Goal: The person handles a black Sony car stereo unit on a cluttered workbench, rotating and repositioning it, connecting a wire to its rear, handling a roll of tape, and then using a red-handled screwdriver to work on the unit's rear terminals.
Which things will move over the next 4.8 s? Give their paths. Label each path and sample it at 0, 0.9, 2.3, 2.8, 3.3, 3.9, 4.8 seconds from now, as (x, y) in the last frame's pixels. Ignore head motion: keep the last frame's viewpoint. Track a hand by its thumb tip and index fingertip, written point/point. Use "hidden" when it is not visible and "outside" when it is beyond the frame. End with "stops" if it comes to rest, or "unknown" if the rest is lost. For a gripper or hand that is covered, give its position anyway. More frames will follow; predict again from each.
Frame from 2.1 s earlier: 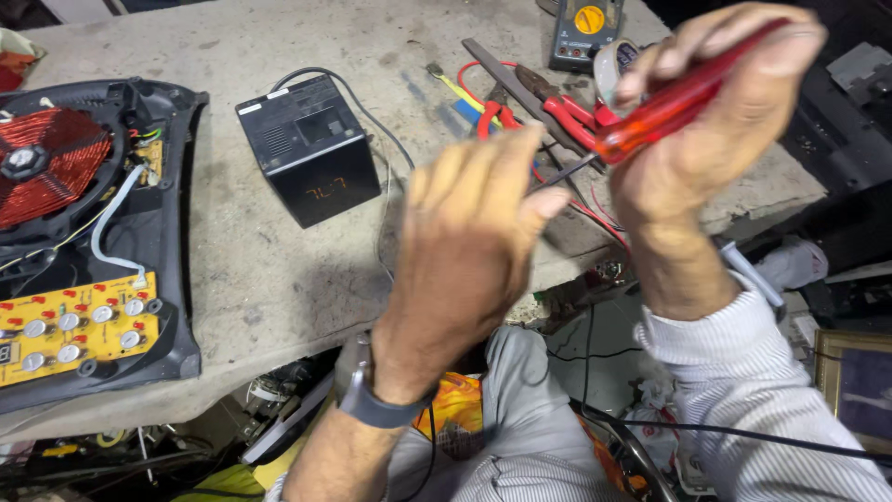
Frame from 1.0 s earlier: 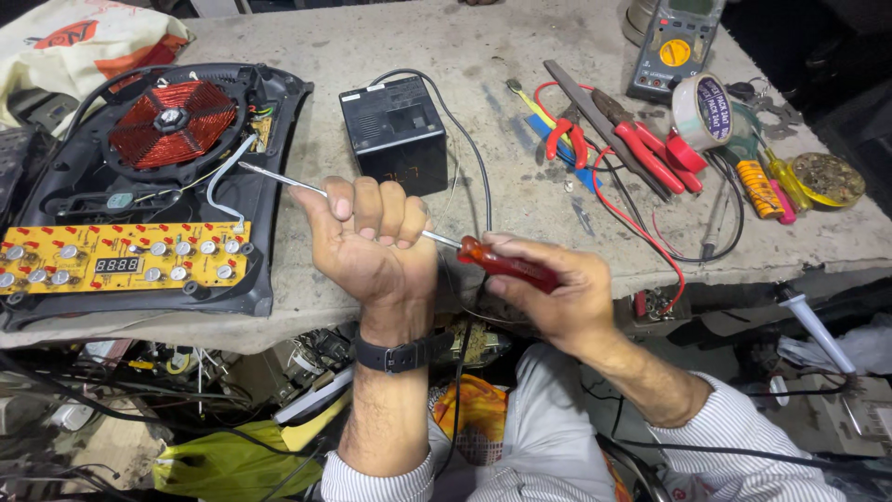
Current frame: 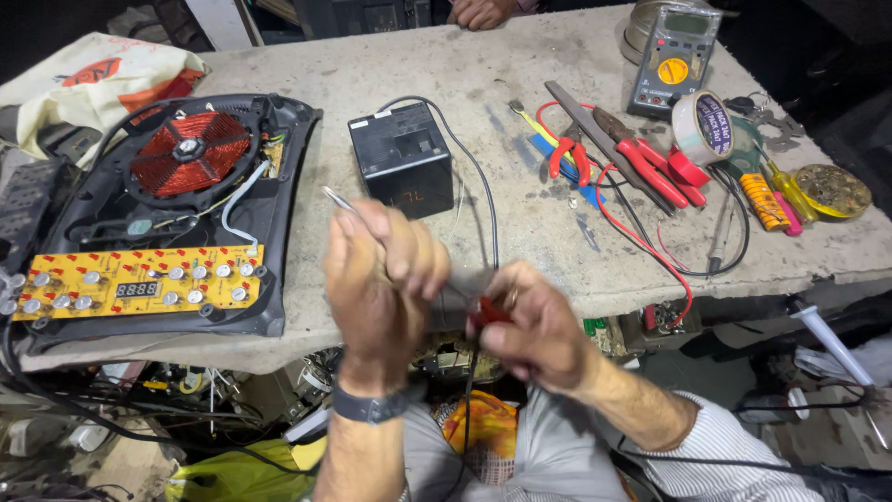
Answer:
red-handled screwdriver: (484, 310) (465, 9) (444, 50) (465, 63) (456, 61) (451, 47) (443, 50)
left hand: (335, 212)/(378, 222) (446, 113)/(453, 108) (452, 131)/(460, 128) (455, 131)/(456, 129) (457, 131)/(457, 133) (457, 126)/(448, 135) (460, 131)/(458, 138)
right hand: (501, 328)/(497, 294) outside outside outside outside outside/(463, 19) outside

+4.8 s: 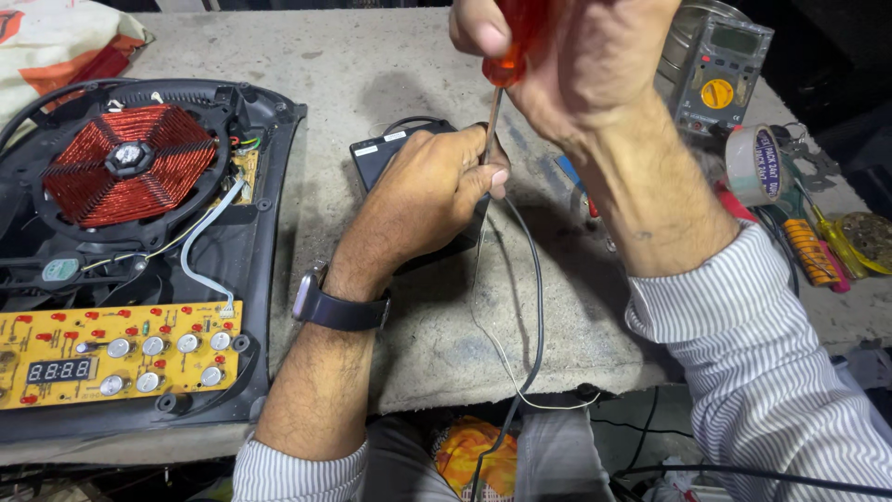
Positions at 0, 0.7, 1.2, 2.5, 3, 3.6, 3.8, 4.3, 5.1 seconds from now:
red-handled screwdriver: (503, 68) (500, 82) (506, 74) (495, 67) (496, 63) (493, 60) (508, 72) (519, 61) (515, 39)
black cube-shaped Sony unit: (421, 198) (420, 204) (429, 218) (424, 203) (425, 200) (423, 200) (421, 200) (421, 193) (422, 203)
left hand: (506, 168)/(500, 173) (502, 153)/(494, 151) (502, 141)/(497, 137) (498, 161)/(456, 98) (496, 166)/(421, 48) (505, 168)/(444, 60) (507, 174)/(436, 75) (506, 173)/(430, 61) (499, 174)/(416, 64)
right hand: outside/(522, 1) (547, 108)/(549, 146) outside/(543, 26) (496, 124)/(500, 56) (483, 128)/(483, 86) (491, 123)/(490, 90) (476, 143)/(490, 114) (480, 130)/(485, 103) (486, 125)/(482, 89)

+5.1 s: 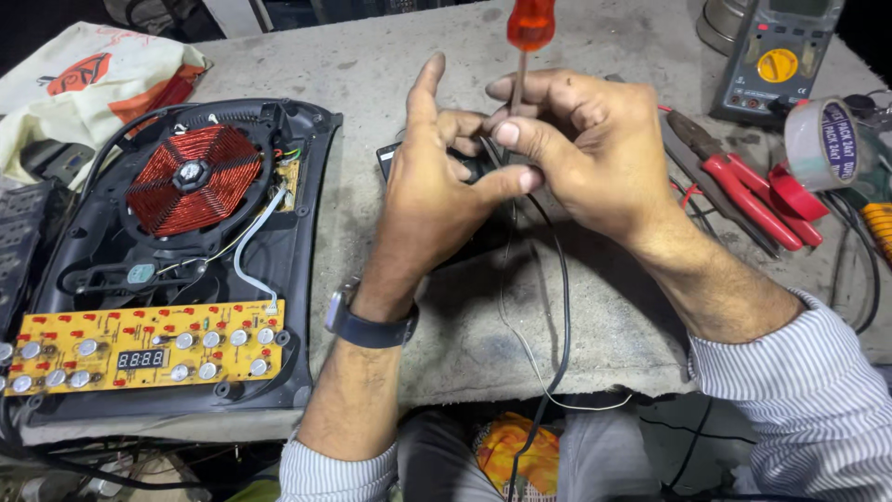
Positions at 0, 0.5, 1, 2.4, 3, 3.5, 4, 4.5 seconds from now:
red-handled screwdriver: (530, 31) outside outside (515, 88) (483, 96) (487, 103) (497, 107) (499, 105)
black cube-shaped Sony unit: (449, 202) (454, 196) (443, 193) (519, 212) (511, 204) (510, 212) (512, 217) (515, 221)
left hand: (522, 169)/(436, 65) (529, 168)/(517, 146) (367, 166)/(363, 159) (488, 125)/(464, 110) (464, 193)/(495, 149) (489, 204)/(505, 205) (497, 219)/(498, 214) (500, 232)/(479, 215)
right hand: (504, 121)/(500, 85) (578, 58)/(583, 18) (570, 40)/(596, 12) (484, 189)/(492, 160) (517, 124)/(519, 41) (483, 19)/(500, 25) outside/(570, 19) outside/(574, 24)

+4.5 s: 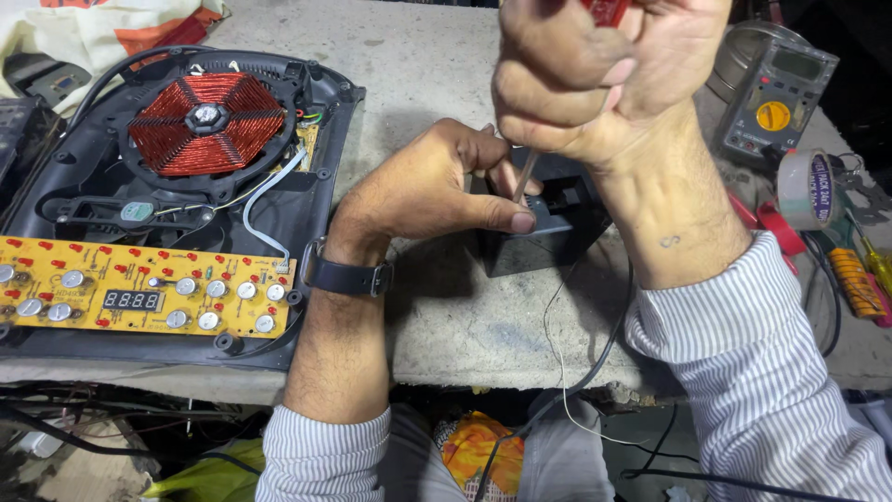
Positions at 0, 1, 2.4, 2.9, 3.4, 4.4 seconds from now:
red-handled screwdriver: (557, 100) (563, 73) (544, 121) (555, 114) (535, 108) (532, 111)
black cube-shaped Sony unit: (544, 216) (562, 206) (553, 223) (557, 210) (556, 211) (549, 222)
left hand: (532, 223)/(510, 205) (587, 91)/(592, 69) (540, 186)/(550, 195) (541, 190)/(553, 190) (540, 186)/(548, 186) (539, 186)/(546, 195)
right hand: outside/(650, 35) (600, 33)/(616, 81) unknown

